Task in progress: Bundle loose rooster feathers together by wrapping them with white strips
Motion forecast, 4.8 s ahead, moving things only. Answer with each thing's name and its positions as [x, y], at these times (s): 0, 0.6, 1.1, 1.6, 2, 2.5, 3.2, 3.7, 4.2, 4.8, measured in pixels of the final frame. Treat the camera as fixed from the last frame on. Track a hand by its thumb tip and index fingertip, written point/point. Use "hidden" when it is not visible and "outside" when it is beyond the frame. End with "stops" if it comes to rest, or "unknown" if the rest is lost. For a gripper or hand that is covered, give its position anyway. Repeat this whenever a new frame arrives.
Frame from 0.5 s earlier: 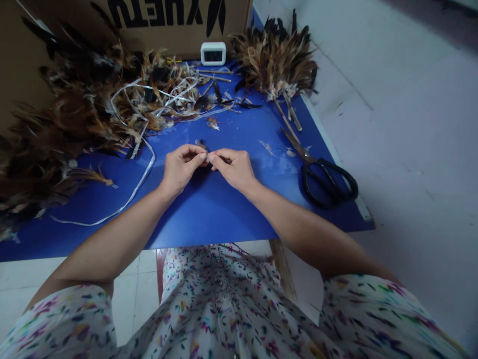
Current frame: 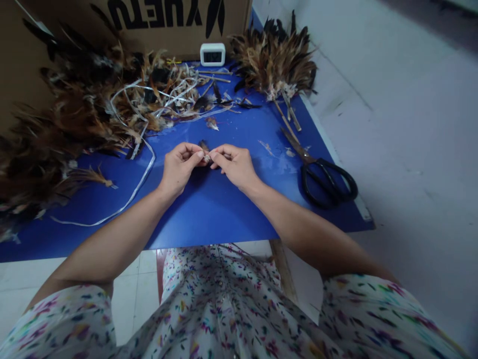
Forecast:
small brown feather bundle: [205, 155] [205, 154] [205, 153] [208, 155] [207, 163] [205, 169] [207, 179] [207, 174] stops
left hand: [206, 152]/[202, 152] [204, 149]/[198, 150] [205, 149]/[198, 150] [210, 151]/[202, 153] [209, 156]/[202, 154] [210, 164]/[205, 154] [211, 174]/[209, 158] [210, 168]/[205, 160] stops
right hand: [211, 152]/[209, 158] [210, 152]/[208, 158] [210, 153]/[209, 157] [209, 155]/[208, 158] [205, 154]/[209, 159] [204, 163]/[209, 163] [201, 174]/[209, 170] [204, 166]/[210, 166] stops

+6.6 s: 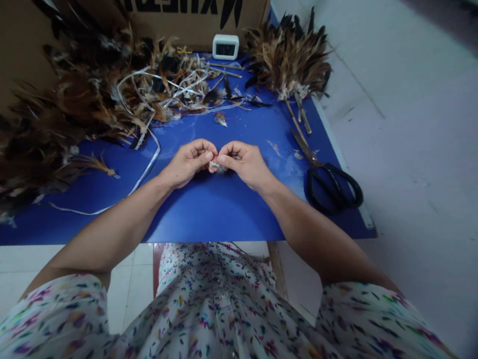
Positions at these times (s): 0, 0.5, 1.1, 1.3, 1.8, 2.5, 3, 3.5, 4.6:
left hand: [219, 155]/[215, 154] [220, 160]/[213, 158] [219, 158]/[212, 157] [220, 158]/[212, 155] [221, 158]/[211, 156] [224, 161]/[214, 159] [227, 174]/[219, 169] [226, 175]/[222, 175] [227, 176]/[224, 176]
right hand: [214, 157]/[220, 160] [213, 159]/[220, 161] [215, 158]/[221, 160] [214, 160]/[221, 158] [216, 158]/[224, 151] [219, 162]/[228, 157] [224, 171]/[230, 166] [228, 174]/[236, 165] [226, 170]/[231, 162]

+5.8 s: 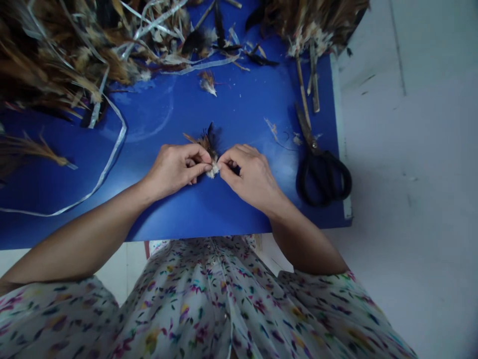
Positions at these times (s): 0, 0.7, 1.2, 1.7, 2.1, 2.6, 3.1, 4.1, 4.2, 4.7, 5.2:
left hand: [212, 169]/[209, 166] [210, 162]/[204, 157] [213, 159]/[204, 155] [213, 167]/[207, 155] [212, 166]/[205, 154] [208, 163]/[203, 153] [210, 161]/[204, 152] [213, 164]/[206, 160] [213, 164]/[206, 159] [215, 164]/[203, 158] [215, 169]/[206, 165]
right hand: [221, 164]/[221, 170] [211, 165]/[213, 171] [211, 165]/[213, 173] [215, 164]/[215, 172] [216, 162]/[214, 170] [212, 168]/[208, 175] [211, 170]/[208, 174] [213, 165]/[214, 171] stops

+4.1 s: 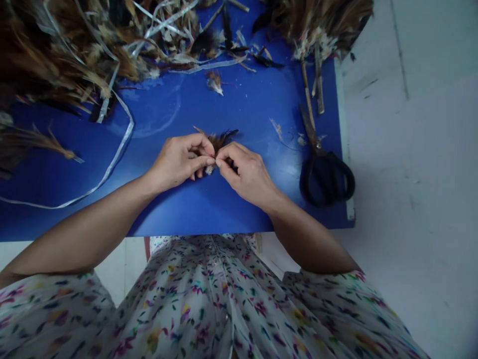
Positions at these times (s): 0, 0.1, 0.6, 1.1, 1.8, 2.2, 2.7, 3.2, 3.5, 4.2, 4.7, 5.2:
left hand: [218, 161]/[212, 157] [219, 161]/[212, 156] [221, 161]/[209, 155] [220, 166]/[211, 163] [213, 166]/[211, 165] [217, 165]/[211, 164] [218, 165]/[211, 163] [219, 164]/[210, 163] [219, 164]/[210, 163] [212, 166]/[207, 162] [212, 166]/[207, 160] [206, 161]/[207, 158]
right hand: [219, 162]/[219, 168] [219, 161]/[220, 167] [222, 160]/[221, 165] [219, 160]/[220, 167] [214, 162]/[213, 169] [224, 161]/[216, 158] [220, 162]/[217, 167] [223, 163]/[215, 160] [219, 162]/[216, 167] [219, 168]/[217, 171] [219, 165]/[210, 156] [220, 162]/[211, 163]

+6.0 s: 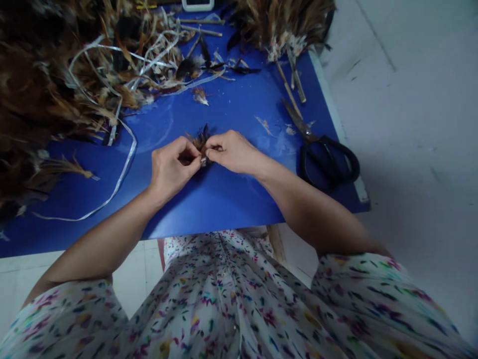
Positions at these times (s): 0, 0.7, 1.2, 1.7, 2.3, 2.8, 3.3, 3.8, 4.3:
right hand: [209, 152]/[203, 158] [207, 156]/[204, 158] [208, 157]/[206, 160] [208, 158]/[205, 158] [209, 159]/[209, 160] [208, 160]/[211, 161] [211, 161]/[212, 163] [215, 162]/[215, 165] [218, 163]/[217, 165]

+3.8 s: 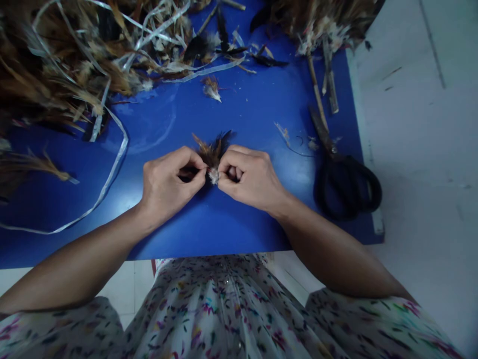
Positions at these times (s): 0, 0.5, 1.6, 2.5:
small brown feather bundle: [213, 159] [212, 165] [208, 181] [198, 189]
left hand: [204, 170]/[204, 170] [202, 171]/[202, 172] [210, 178]/[224, 148] [162, 122]/[179, 112]
right hand: [223, 175]/[223, 180] [227, 176]/[226, 180] [218, 155]/[223, 157] [268, 94]/[256, 102]

